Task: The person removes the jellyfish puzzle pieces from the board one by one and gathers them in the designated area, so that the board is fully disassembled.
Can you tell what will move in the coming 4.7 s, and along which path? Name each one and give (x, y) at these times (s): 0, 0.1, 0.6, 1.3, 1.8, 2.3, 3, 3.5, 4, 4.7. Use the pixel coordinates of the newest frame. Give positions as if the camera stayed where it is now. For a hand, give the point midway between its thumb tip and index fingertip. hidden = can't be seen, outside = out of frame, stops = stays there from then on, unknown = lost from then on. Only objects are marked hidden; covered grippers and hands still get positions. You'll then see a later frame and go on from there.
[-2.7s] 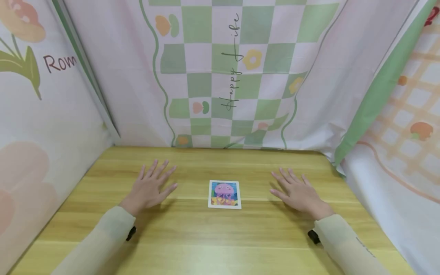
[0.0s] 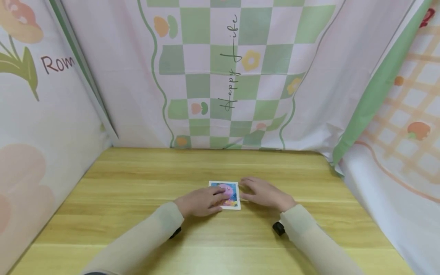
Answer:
blue and pink corner puzzle piece: (232, 187) (232, 187) (232, 187) (232, 187) (232, 185) (236, 184) (270, 188) (286, 189) (289, 189) (290, 189)
right hand: (249, 189) (248, 189) (244, 188) (244, 188) (242, 186) (245, 184) (279, 185) (294, 187) stops

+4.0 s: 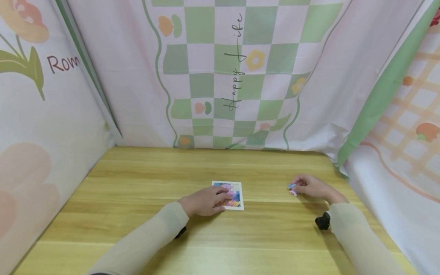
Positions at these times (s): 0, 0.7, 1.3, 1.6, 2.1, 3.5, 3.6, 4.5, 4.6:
right hand: (300, 188) (302, 189) (298, 183) (287, 181) (263, 183) (239, 188) stops

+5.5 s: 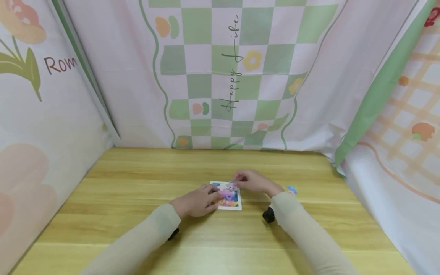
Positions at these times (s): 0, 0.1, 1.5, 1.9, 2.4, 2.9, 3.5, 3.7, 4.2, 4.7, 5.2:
pink jellyfish face puzzle piece: (232, 186) (238, 186) (278, 189) (278, 189) (279, 190) (279, 190) hidden hidden hidden (281, 190) (281, 190)
right hand: (242, 184) (247, 184) (288, 188) (287, 188) (287, 188) (286, 187) (271, 186) (264, 186) (245, 185) (231, 187) (227, 188)

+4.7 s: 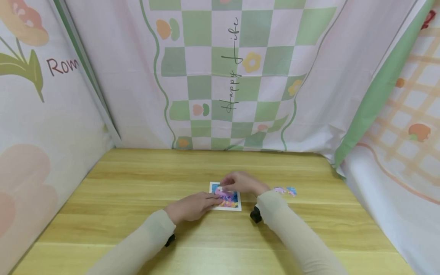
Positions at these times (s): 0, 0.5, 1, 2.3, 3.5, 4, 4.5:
blue corner puzzle piece with pink tab: (216, 188) (216, 188) (216, 188) (227, 186) (265, 188) stops
right hand: (231, 187) (227, 188) (227, 188) (237, 183) (274, 187) stops

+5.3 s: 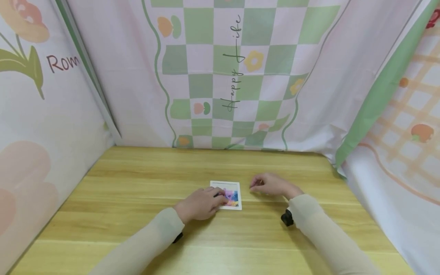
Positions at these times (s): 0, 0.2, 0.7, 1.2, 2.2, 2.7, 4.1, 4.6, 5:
pink and dark blue edge puzzle piece: (234, 196) (234, 196) (234, 196) (233, 195) (232, 193) (232, 193) (291, 199) (297, 200) (297, 200)
right hand: (260, 189) (254, 191) (243, 194) (242, 196) (242, 193) (243, 192) (301, 197) (306, 199) (305, 199)

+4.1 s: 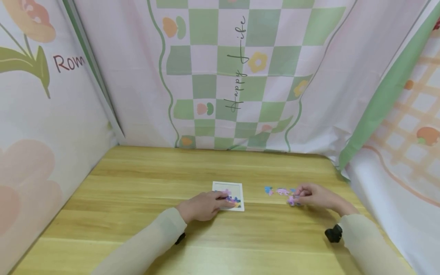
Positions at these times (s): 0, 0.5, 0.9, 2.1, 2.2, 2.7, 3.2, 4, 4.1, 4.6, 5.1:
right hand: (304, 199) (309, 201) (308, 201) (297, 194) (292, 193) (267, 192) (245, 195) (237, 195) (237, 195) (237, 194) (236, 191)

